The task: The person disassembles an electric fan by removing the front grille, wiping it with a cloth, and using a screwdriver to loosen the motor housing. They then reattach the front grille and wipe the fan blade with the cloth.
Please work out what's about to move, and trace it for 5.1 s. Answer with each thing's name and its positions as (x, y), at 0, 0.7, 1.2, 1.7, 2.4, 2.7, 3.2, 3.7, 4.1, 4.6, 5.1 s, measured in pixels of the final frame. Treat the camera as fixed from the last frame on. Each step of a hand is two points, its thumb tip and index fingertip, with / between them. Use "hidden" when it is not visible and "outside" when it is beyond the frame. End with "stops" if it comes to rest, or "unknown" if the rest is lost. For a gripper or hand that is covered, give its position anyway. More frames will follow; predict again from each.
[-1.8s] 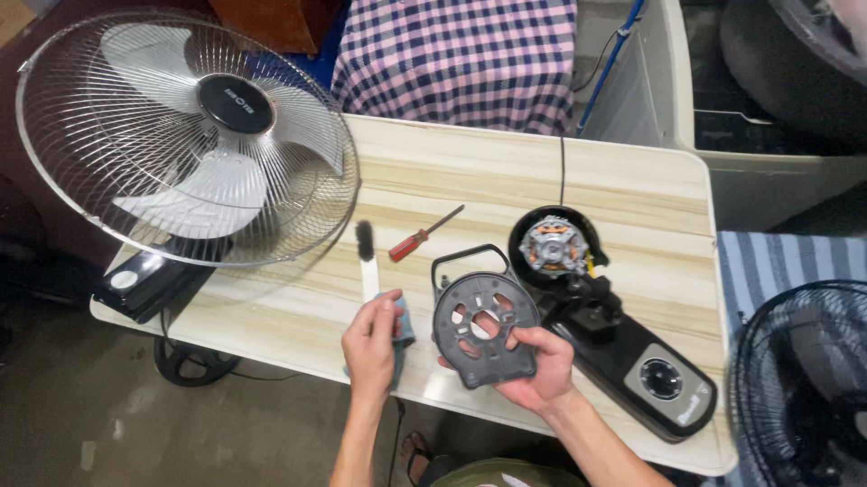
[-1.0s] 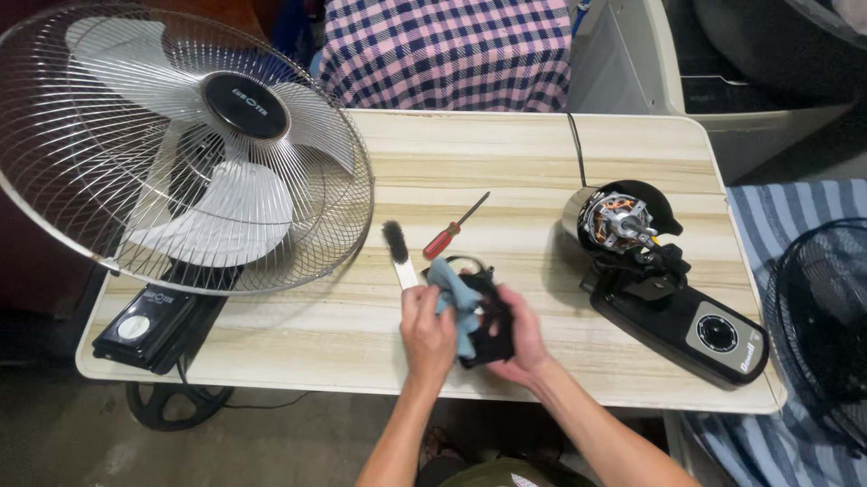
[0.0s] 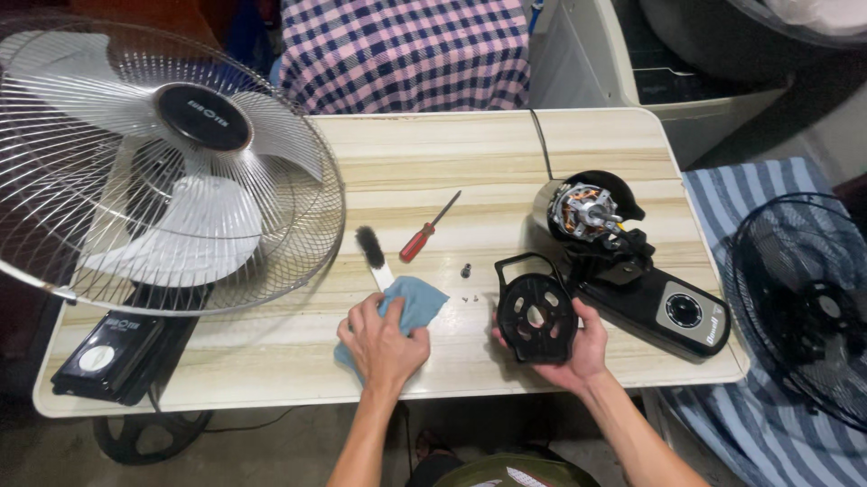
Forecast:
black round motor cover with handle: (536, 318) (591, 314) (623, 234) (603, 231) (598, 227) (596, 228) (592, 228) (597, 227) (599, 220) stops
blue cloth: (400, 314) (385, 337) stops
black fan motor body with control base: (626, 264) (626, 264) (626, 264) (626, 264) (626, 264) (626, 264) (612, 309) (611, 297) stops
left hand: (413, 332)/(400, 301) (537, 342)/(529, 290) (576, 215)/(550, 179) (564, 206)/(544, 180) (564, 201)/(545, 175) (559, 202)/(540, 178) (557, 200)/(537, 182) (579, 208)/(566, 172) (602, 235)/(573, 180) (618, 271)/(585, 185) (547, 229)/(520, 193)
right hand: (578, 297)/(518, 295) (573, 374)/(606, 261) (618, 295)/(687, 185) (594, 285)/(667, 195) (580, 278)/(653, 191) (581, 278)/(650, 188) (585, 277)/(641, 199) (589, 274)/(643, 213) (595, 274)/(646, 212) (602, 265)/(645, 213) (593, 268)/(652, 212)

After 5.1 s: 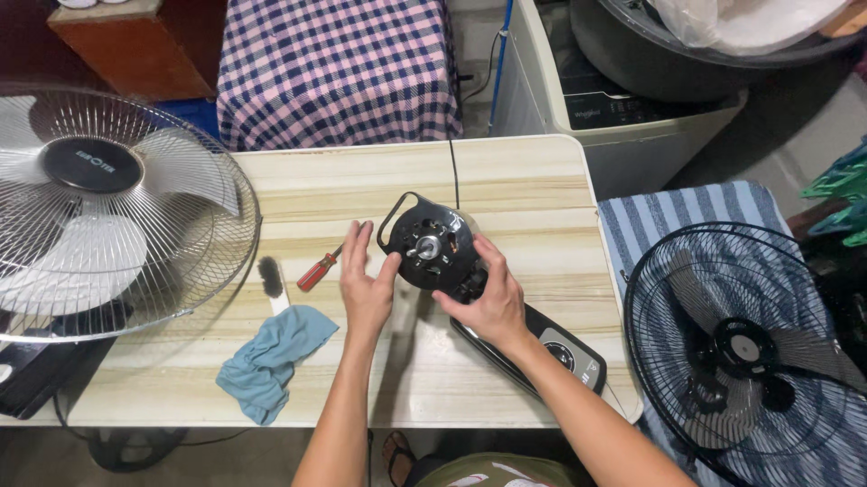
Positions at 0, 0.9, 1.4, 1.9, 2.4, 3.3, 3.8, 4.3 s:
black fan motor body with control base: (490, 318) (480, 318) stops
small silver screw: (348, 329) (341, 331) (338, 300) (384, 265) (393, 259) stops
left hand: (403, 256)/(375, 222) (352, 329)/(353, 324) (364, 305)/(366, 300) (410, 267)/(413, 262) (415, 267)/(412, 259) stops
right hand: (436, 293)/(482, 238) (430, 288)/(467, 216) (425, 288)/(460, 215) (425, 289)/(461, 218) (430, 287)/(464, 216) (433, 295)/(478, 221) stops

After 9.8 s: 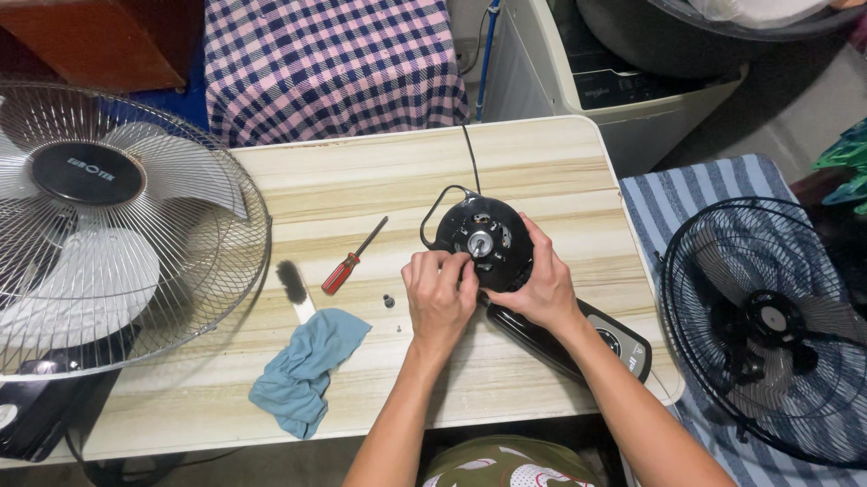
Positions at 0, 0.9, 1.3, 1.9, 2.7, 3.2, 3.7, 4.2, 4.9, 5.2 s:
red-handled screwdriver: (354, 258) (354, 258) (354, 258) (355, 253) (393, 289) (427, 294) (452, 292) (468, 300) (479, 303) (487, 297)
left hand: (471, 267)/(467, 256) (471, 266)/(464, 257) (475, 267)/(462, 250) (379, 265)/(370, 248) (369, 291)/(356, 286) (410, 295)/(391, 291) (461, 305)/(439, 281) (467, 305)/(450, 293) (460, 304)/(441, 293) (476, 303)/(448, 295)

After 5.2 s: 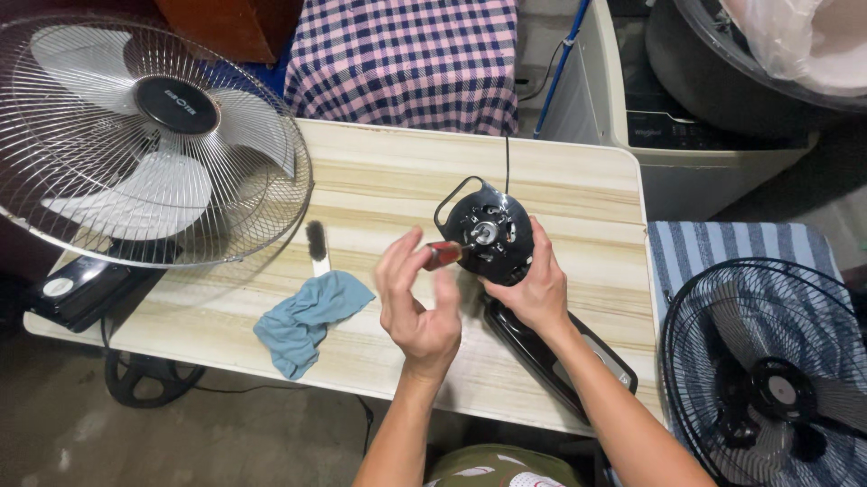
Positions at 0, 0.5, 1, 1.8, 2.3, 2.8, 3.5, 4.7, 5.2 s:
black round motor cover with handle: (488, 234) (487, 235) (488, 234) (487, 238) (488, 236) (527, 175) (560, 158) (557, 213) (488, 229)
red-handled screwdriver: (451, 253) (447, 252) (447, 250) (441, 245) (361, 220) (384, 242) (368, 243) stops
black fan motor body with control base: (519, 321) (518, 319) (514, 318) (514, 316) (507, 311) (509, 289) (548, 298) (525, 314) (496, 315)
left hand: (451, 270)/(424, 253) (442, 266)/(415, 256) (448, 270)/(423, 255) (432, 260)/(426, 270) (311, 202)/(321, 204) (371, 254)/(361, 250) (358, 260)/(350, 250) (377, 289)/(377, 285) (399, 297)/(400, 292)
right hand: (482, 277)/(535, 216) (479, 278)/(535, 216) (480, 276)/(534, 214) (484, 280)/(533, 216) (480, 284)/(507, 234) (518, 233)/(548, 200) (567, 253)/(515, 244) (558, 266)/(573, 237) (482, 277)/(511, 233)

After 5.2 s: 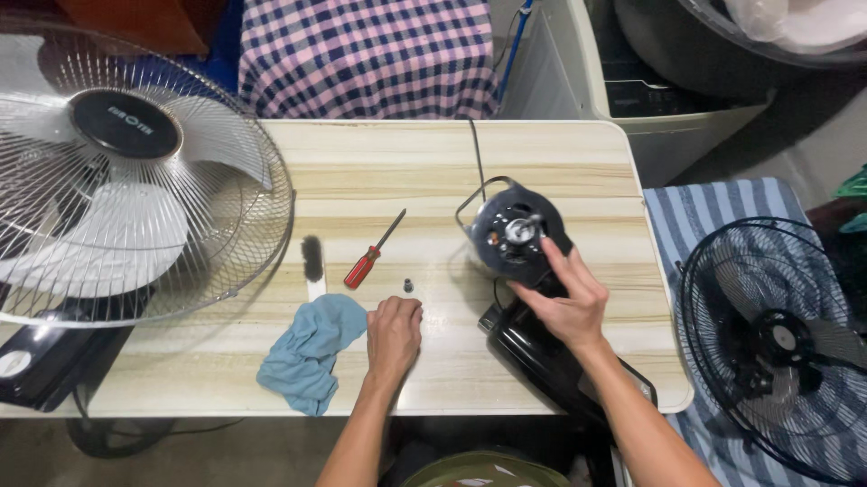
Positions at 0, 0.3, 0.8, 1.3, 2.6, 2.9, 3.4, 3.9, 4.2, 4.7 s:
black round motor cover with handle: (519, 233) (498, 260) (505, 281) stops
black fan motor body with control base: (539, 322) (553, 337) (562, 346) stops
small silver screw: (419, 310) (452, 243) (505, 262) (477, 223) hidden hidden hidden hidden hidden hidden
left hand: (421, 309)/(422, 304) (450, 248)/(449, 243) (502, 259)/(502, 253) (476, 222)/(476, 217) (504, 264)/(511, 261) (500, 266)/(508, 263) (502, 265)/(516, 255) (500, 265)/(512, 256) (494, 265)/(514, 255) (506, 268)/(513, 256)
right hand: (516, 282)/(546, 235) (510, 305)/(526, 260) (507, 325)/(562, 254) (509, 326)/(555, 258) stops

